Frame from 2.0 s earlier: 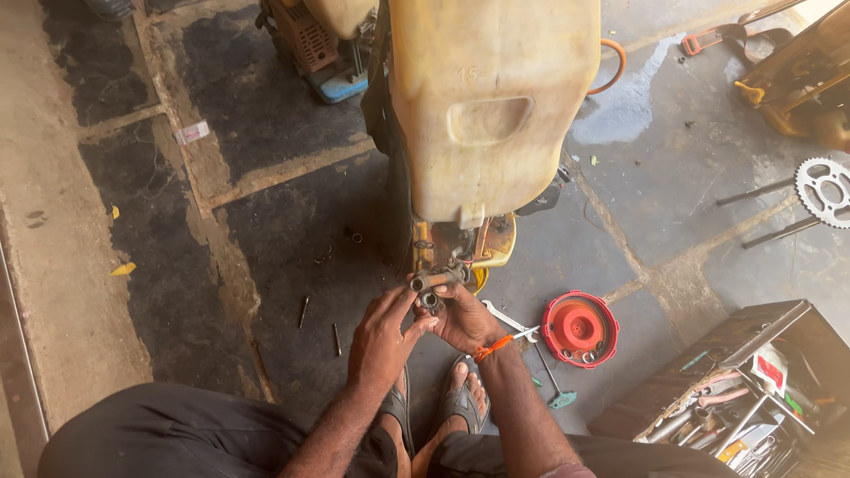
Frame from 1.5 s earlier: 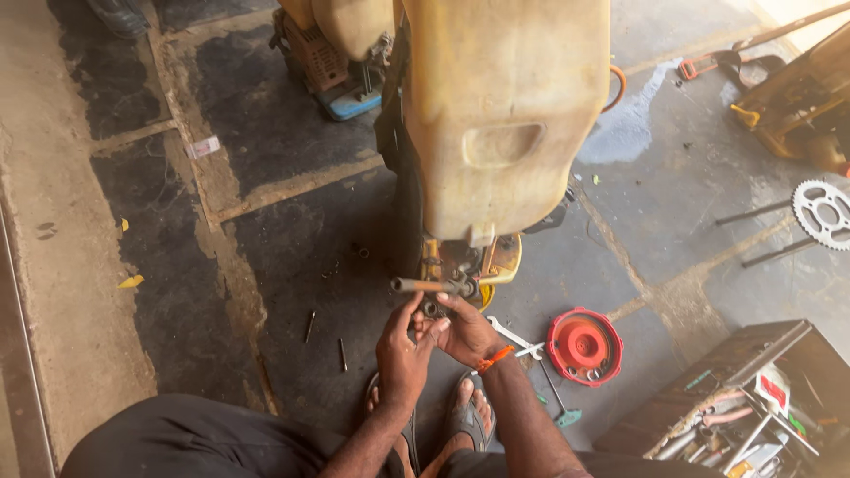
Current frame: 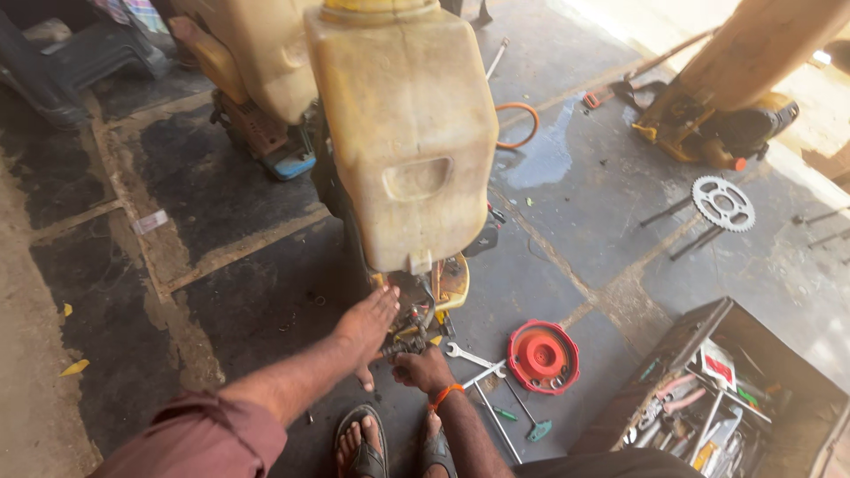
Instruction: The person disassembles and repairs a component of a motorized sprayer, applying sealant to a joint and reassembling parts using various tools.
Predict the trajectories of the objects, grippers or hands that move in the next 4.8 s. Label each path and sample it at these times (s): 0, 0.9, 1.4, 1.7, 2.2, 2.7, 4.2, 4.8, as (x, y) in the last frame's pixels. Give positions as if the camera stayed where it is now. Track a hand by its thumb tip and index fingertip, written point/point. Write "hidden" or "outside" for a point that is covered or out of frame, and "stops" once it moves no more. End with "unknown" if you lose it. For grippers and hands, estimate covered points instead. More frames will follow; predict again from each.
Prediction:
metal pump valve assembly with knob: (408, 339) (457, 286) (455, 290) (446, 298) (435, 306) (435, 298) (413, 304) (415, 304)
left hand: (363, 388)/(396, 299) (404, 312)/(402, 310) (398, 311)/(396, 297) (397, 298)/(394, 291) (391, 294)/(390, 280) (409, 318)/(400, 288) (428, 340)/(392, 290) (425, 339)/(394, 295)
right hand: (396, 356)/(393, 362) (442, 312)/(453, 308) (447, 299)/(456, 273) (442, 297)/(454, 281) (428, 319)/(422, 311) (429, 307)/(426, 290) (424, 313)/(429, 282) (425, 318)/(425, 297)

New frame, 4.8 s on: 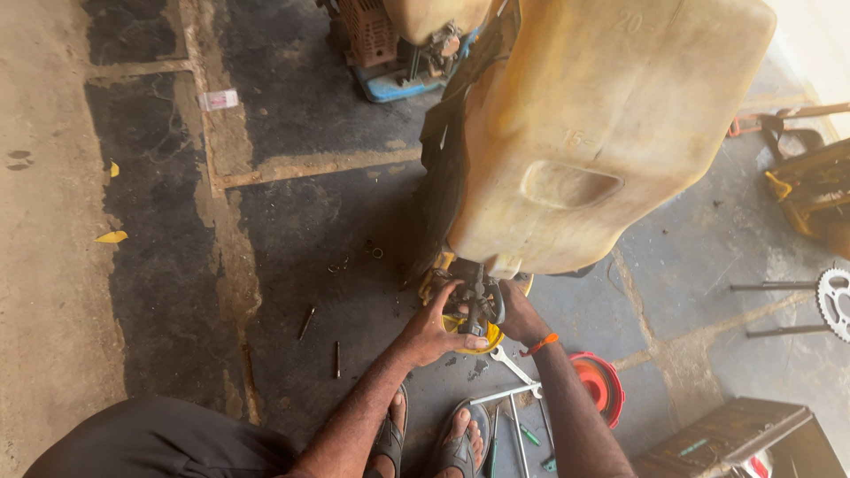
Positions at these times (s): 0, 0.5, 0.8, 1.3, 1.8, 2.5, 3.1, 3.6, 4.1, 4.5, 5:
left hand: (482, 348)/(458, 280) (484, 336)/(461, 270) (485, 333)/(459, 269) (496, 335)/(458, 270) (500, 340)/(466, 275) (489, 340)/(460, 280) (486, 332)/(461, 306) (486, 328)/(469, 309) (485, 328)/(471, 311) (477, 321)/(465, 310) (456, 310)/(454, 291)
right hand: (477, 314)/(483, 291) (472, 304)/(467, 295) (469, 303)/(464, 290) (476, 321)/(471, 301) (475, 319)/(474, 296) (474, 319)/(477, 301) (476, 313)/(477, 300) (475, 314)/(474, 297) (476, 311)/(475, 296) (469, 306)/(468, 292) (470, 294)/(469, 284)

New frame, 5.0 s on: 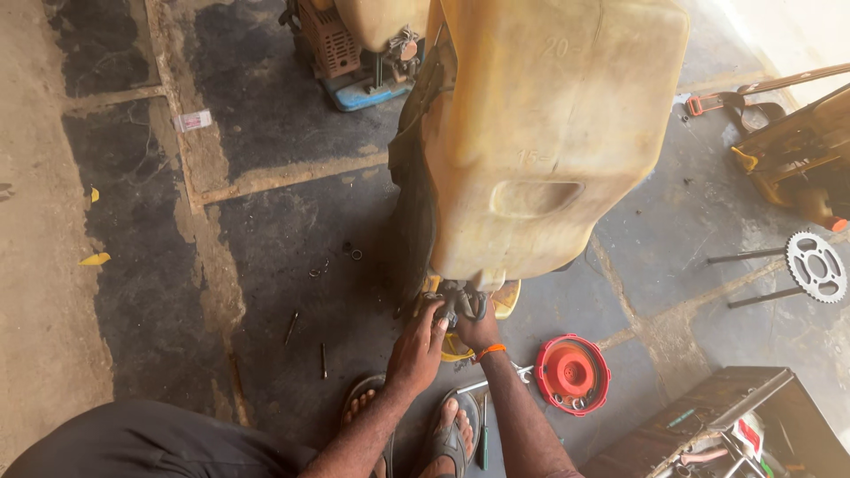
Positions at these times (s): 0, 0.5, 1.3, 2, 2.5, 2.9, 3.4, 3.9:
right hand: (457, 302)/(456, 292) (458, 295)/(463, 292) (463, 306)/(458, 292) (457, 296)/(458, 293) (457, 291)/(493, 273) (461, 295)/(487, 275) (460, 299)/(477, 283) (459, 296)/(471, 280)

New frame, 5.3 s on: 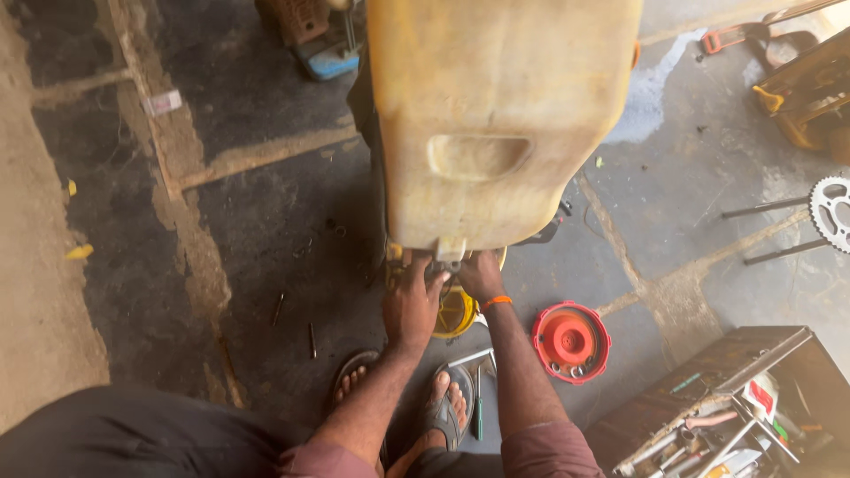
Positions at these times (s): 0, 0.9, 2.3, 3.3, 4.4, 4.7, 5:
blue cloth rag: hidden hidden hidden hidden (545, 459) (565, 411) (490, 360)
left hand: (445, 276)/(426, 259) (435, 271)/(429, 273) (444, 269)/(430, 259) (435, 273)/(426, 253) (471, 286)/(537, 314) (470, 286)/(526, 305) (498, 291)/(539, 304)
right hand: (452, 256)/(455, 244) (460, 257)/(461, 245) (466, 262)/(465, 256) (467, 270)/(485, 257) (554, 432)/(563, 430) (575, 366)/(579, 374) (517, 333)/(523, 329)

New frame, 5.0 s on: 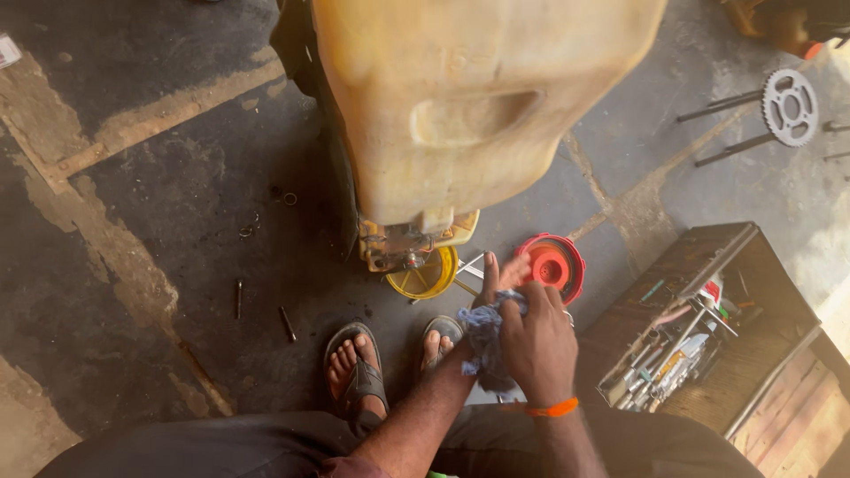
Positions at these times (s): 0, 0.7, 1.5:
blue cloth rag: (487, 339) (698, 458) (524, 332)
left hand: (482, 258)/(523, 261) (526, 297)/(548, 300) (479, 324)/(519, 309)
right hand: (513, 306)/(517, 299) (692, 430)/(698, 402) (515, 350)/(532, 317)

